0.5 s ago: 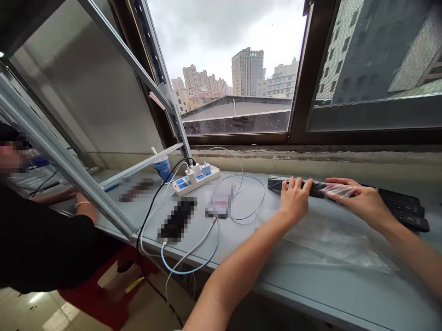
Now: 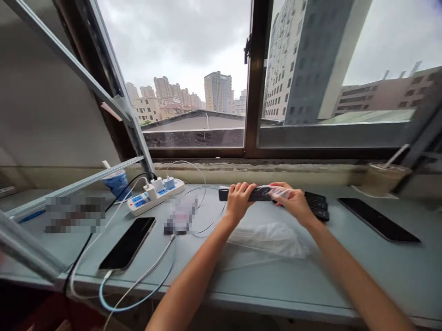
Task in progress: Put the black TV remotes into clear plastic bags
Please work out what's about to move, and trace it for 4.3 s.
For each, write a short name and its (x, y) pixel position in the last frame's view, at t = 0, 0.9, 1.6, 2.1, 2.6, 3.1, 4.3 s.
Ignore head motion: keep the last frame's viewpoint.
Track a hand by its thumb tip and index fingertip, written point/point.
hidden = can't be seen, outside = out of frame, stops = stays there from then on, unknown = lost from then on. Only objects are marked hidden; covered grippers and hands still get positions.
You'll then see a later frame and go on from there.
black TV remote: (249, 194) (243, 193) (255, 192) (290, 187) (299, 200) (282, 204) (272, 214)
clear plastic bag: (259, 193) (251, 194) (254, 192) (260, 191) (259, 226) hidden hidden
stack of clear plastic bags: (264, 242) (264, 242) (264, 242) (264, 242) (264, 242) (255, 229) (232, 209)
left hand: (255, 200)/(257, 187) (238, 195)/(244, 185) (236, 199)/(238, 190) (249, 199)/(248, 193) (240, 233)/(253, 213) (240, 232)/(257, 223) (246, 213)/(238, 206)
right hand: (271, 195)/(268, 193) (269, 196)/(267, 197) (286, 188)/(280, 188) (328, 176)/(315, 174) (324, 182)/(315, 177) (286, 199)/(287, 193) (276, 219)/(275, 210)

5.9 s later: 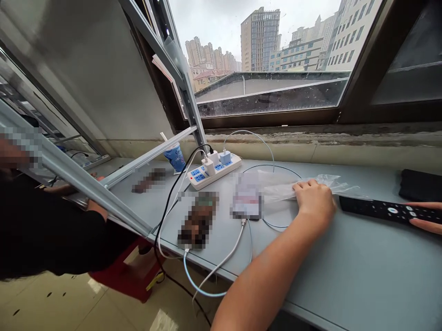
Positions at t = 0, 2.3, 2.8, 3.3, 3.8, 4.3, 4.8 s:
black TV remote: hidden hidden (417, 207) outside outside outside outside
stack of clear plastic bags: (300, 189) (291, 189) (289, 189) (306, 186) (301, 192) (290, 190) (305, 189)
left hand: (327, 195)/(319, 193) (339, 190)/(317, 191) (338, 209)/(316, 181) (313, 173)/(308, 179) (322, 183)/(312, 184) (327, 196)/(324, 198) (324, 166)/(322, 170)

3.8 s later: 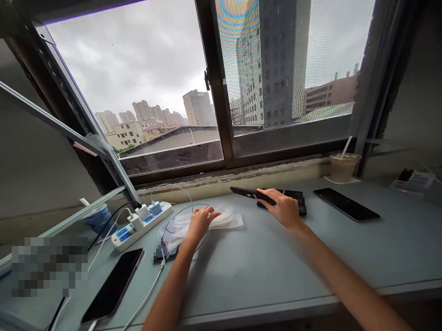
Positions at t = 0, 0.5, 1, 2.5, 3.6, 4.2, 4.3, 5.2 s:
black TV remote: (253, 195) (252, 195) (250, 198) (248, 197) (253, 193) (251, 191) (252, 193) (253, 206)
stack of clear plastic bags: (204, 224) (198, 225) (193, 222) stops
clear plastic bag: hidden hidden (191, 218) (189, 223) (187, 223) (188, 222) (188, 222) (194, 228)
left hand: (217, 213)/(214, 216) (224, 222)/(225, 223) (209, 203)/(213, 205) (217, 210)/(217, 207) (213, 209)/(213, 213) (218, 205)/(216, 205) (220, 206)/(217, 204) (228, 219)/(232, 212)
right hand: (261, 198)/(258, 189) (260, 199)/(257, 191) (257, 201)/(253, 194) (258, 196)/(259, 191) (258, 198)/(255, 194) (260, 198)/(258, 192) (263, 193)/(266, 185) (264, 191)/(268, 195)

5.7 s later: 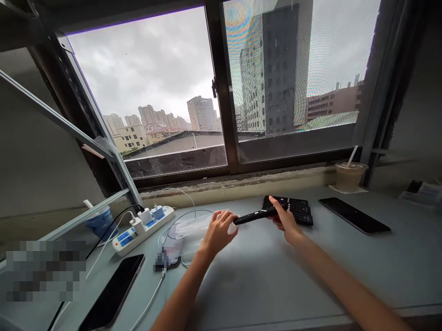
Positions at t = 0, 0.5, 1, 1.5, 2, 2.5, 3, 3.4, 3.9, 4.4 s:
black TV remote: (256, 215) (254, 218) (247, 222) (235, 230) (252, 208) (244, 214) (236, 220) (231, 223) (228, 228) (225, 230)
clear plastic bag: (199, 237) (197, 238) (196, 238) (203, 232) (226, 218) (224, 223) (229, 222) (233, 223) (235, 227) (235, 229)
left hand: (236, 226)/(239, 221) (234, 228)/(234, 224) (232, 228)/(233, 225) (234, 228)/(241, 218) (229, 222)/(229, 216) (237, 226)/(232, 219) (240, 230)/(233, 217) (240, 230)/(237, 215) (247, 236)/(247, 214) (250, 238)/(251, 212)
right hand: (270, 199)/(273, 213) (263, 203)/(269, 208) (258, 210)/(251, 215) (244, 229)/(239, 214) (274, 195)/(261, 195) (267, 197)/(254, 196) (258, 212)/(252, 202) (255, 215)/(246, 211) (252, 227)/(245, 214) (249, 225)/(245, 218)

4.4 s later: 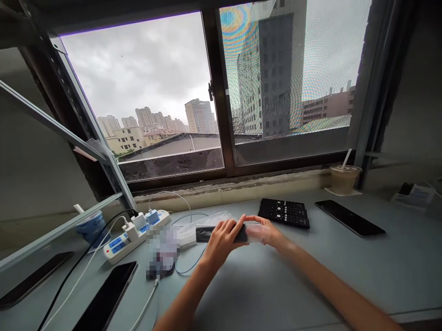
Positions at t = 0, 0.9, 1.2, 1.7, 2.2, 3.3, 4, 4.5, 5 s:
black TV remote: (222, 234) (228, 266) (225, 258) (225, 263) stops
stack of clear plastic bags: (188, 234) (188, 234) (188, 234) (188, 234) (188, 234) (201, 233) (202, 236) (205, 238) (209, 237)
clear plastic bag: (231, 234) (235, 264) (232, 257) (233, 260) stops
left hand: (246, 243)/(247, 216) (257, 268)/(259, 256) (257, 261)/(255, 241) (226, 224)/(226, 224) (223, 226)/(222, 223) (209, 225)/(211, 225) (210, 224)/(214, 228) (224, 225)/(219, 236) (210, 230)/(211, 232)
right hand: (245, 230)/(241, 222) (264, 205)/(270, 216) (267, 204)/(278, 218) (267, 205)/(280, 222) (265, 206)/(279, 222) (266, 207)/(269, 213) stops

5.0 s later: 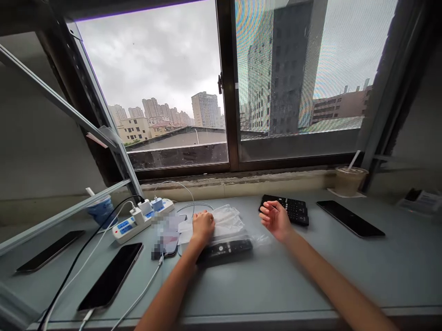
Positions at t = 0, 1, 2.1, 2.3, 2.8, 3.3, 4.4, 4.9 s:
stack of clear plastic bags: (211, 225) (211, 227) (204, 225) (190, 229) stops
clear plastic bag: hidden (214, 216) (210, 220) (209, 217) (209, 219) (203, 217) (204, 221) (202, 221)
black TV remote: (289, 216) (289, 216) (289, 216) (289, 216) (289, 216) (289, 216) (283, 216) (274, 219)
left hand: (212, 220)/(213, 222) (215, 212)/(222, 215) (215, 222)/(219, 222) (219, 215)/(218, 219) (214, 214)/(221, 214) (208, 211)/(211, 208) (215, 213)/(219, 210) (210, 217)/(217, 216)
right hand: (266, 203)/(270, 208) (265, 205)/(268, 210) (269, 207)/(271, 211) (270, 208)/(272, 211) (266, 207)/(270, 211) (269, 201)/(269, 206) (265, 220)/(266, 207) (265, 219)/(254, 214)

